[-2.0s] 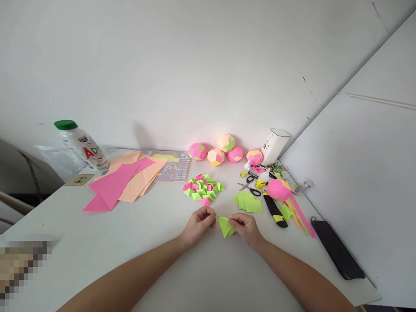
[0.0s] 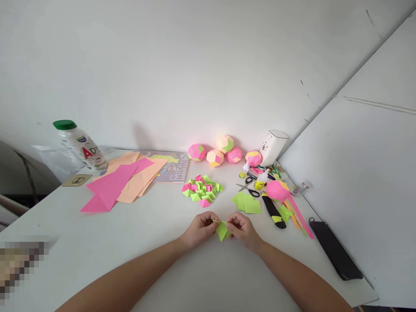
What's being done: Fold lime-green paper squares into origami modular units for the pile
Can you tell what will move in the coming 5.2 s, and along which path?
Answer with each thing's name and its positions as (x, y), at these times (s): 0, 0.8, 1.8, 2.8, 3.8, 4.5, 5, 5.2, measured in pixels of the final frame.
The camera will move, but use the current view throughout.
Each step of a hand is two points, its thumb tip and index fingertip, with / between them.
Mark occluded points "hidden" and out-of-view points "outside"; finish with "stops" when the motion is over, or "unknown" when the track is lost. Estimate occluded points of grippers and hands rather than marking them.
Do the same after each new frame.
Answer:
left hand: (221, 221)/(218, 225) (221, 219)/(214, 215) (224, 230)/(225, 221) (223, 229)/(227, 219) (223, 229)/(226, 220) (222, 226)/(223, 218) (223, 226)/(223, 223) (223, 226)/(220, 228)
right hand: (227, 225)/(229, 225) (227, 225)/(223, 219) (225, 228)/(221, 220) (226, 227)/(223, 223) (226, 227)/(222, 223) (225, 228)/(221, 222) (225, 227)/(221, 225) (225, 228)/(222, 229)

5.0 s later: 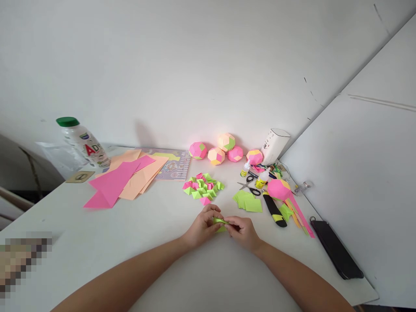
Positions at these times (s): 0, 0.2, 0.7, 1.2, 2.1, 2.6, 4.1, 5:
lime-green folded paper piece: (220, 224) (220, 226) (221, 228) (222, 230) (223, 234) (223, 220) (223, 224) (222, 223)
left hand: (224, 223)/(224, 221) (224, 224)/(220, 225) (224, 225)/(219, 228) (223, 225)/(220, 229) (225, 225)/(220, 230) (222, 217)/(218, 221) (224, 225)/(224, 218) (225, 224)/(222, 226)
right hand: (226, 225)/(222, 223) (226, 225)/(222, 226) (225, 226)/(222, 229) (225, 226)/(224, 229) (226, 228)/(229, 231) (228, 221)/(229, 225) (227, 224)/(224, 220) (225, 226)/(223, 224)

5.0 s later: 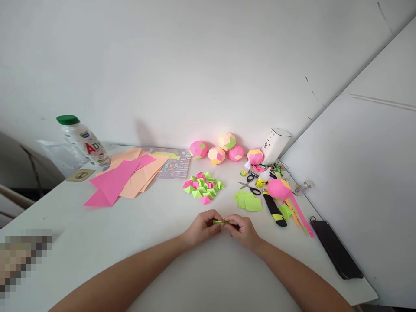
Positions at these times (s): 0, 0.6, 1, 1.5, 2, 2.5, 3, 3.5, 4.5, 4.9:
left hand: (225, 224)/(222, 225) (224, 226)/(222, 230) (224, 227)/(222, 230) (221, 227)/(221, 230) (222, 224)/(208, 230) (222, 215)/(218, 227) (220, 213)/(218, 225) (221, 214)/(215, 227) (222, 221)/(224, 210) (222, 221)/(218, 220)
right hand: (225, 225)/(223, 223) (226, 226)/(226, 227) (226, 226)/(228, 228) (227, 229)/(225, 232) (226, 228)/(228, 232) (228, 227)/(221, 224) (228, 227)/(224, 219) stops

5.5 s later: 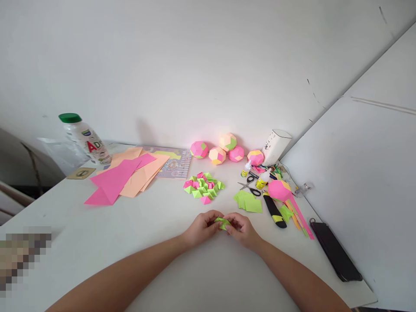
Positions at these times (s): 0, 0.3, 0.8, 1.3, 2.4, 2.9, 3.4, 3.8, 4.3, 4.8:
left hand: (224, 222)/(225, 221) (223, 219)/(221, 225) (222, 217)/(218, 223) (223, 221)/(220, 228) (222, 223)/(227, 229) (222, 223)/(224, 232) (222, 225)/(225, 234) (224, 228)/(224, 230) (221, 229)/(219, 234) (223, 224)/(218, 229)
right hand: (226, 227)/(223, 221) (226, 227)/(225, 226) (228, 233)/(219, 230) (227, 231)/(217, 232) (226, 223)/(227, 223) (226, 224)/(227, 227) (224, 226)/(225, 226) (225, 225)/(228, 227) (225, 227)/(228, 229) (224, 227)/(225, 227)

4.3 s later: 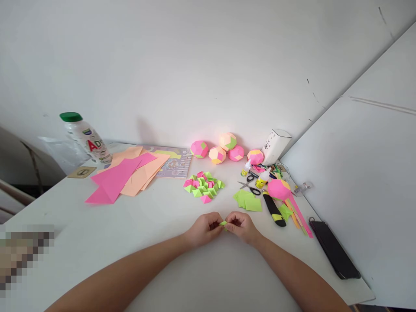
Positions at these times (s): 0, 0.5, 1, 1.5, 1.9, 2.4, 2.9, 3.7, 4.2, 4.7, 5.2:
left hand: (221, 228)/(219, 232) (223, 223)/(218, 228) (224, 224)/(220, 229) (224, 223)/(217, 227) (223, 218)/(215, 224) (222, 216)/(225, 222) (223, 219)/(226, 214) (221, 221)/(227, 211) (220, 222)/(228, 211) (220, 226)/(230, 214) (220, 224)/(226, 211)

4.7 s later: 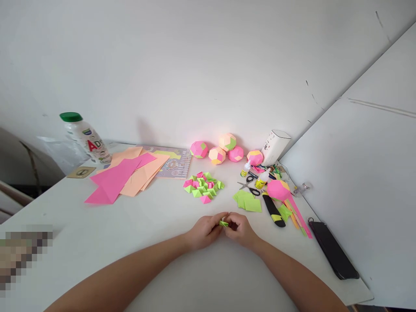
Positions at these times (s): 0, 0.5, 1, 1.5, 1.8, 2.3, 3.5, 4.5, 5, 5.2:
left hand: (220, 227)/(230, 214) (219, 225)/(226, 212) (223, 222)/(225, 222) (221, 222)/(220, 223) (221, 214)/(216, 218) (223, 217)/(223, 214) (223, 227)/(229, 215) (221, 230)/(232, 223) (222, 219)/(227, 214) (221, 215)/(225, 213)
right hand: (226, 229)/(226, 229) (229, 226)/(229, 223) (227, 220)/(226, 227) (228, 226)/(227, 221) (228, 227)/(220, 228) (227, 229)/(219, 229) (226, 225)/(227, 228) (227, 232)/(226, 222) (228, 227)/(222, 220) (228, 223)/(223, 220)

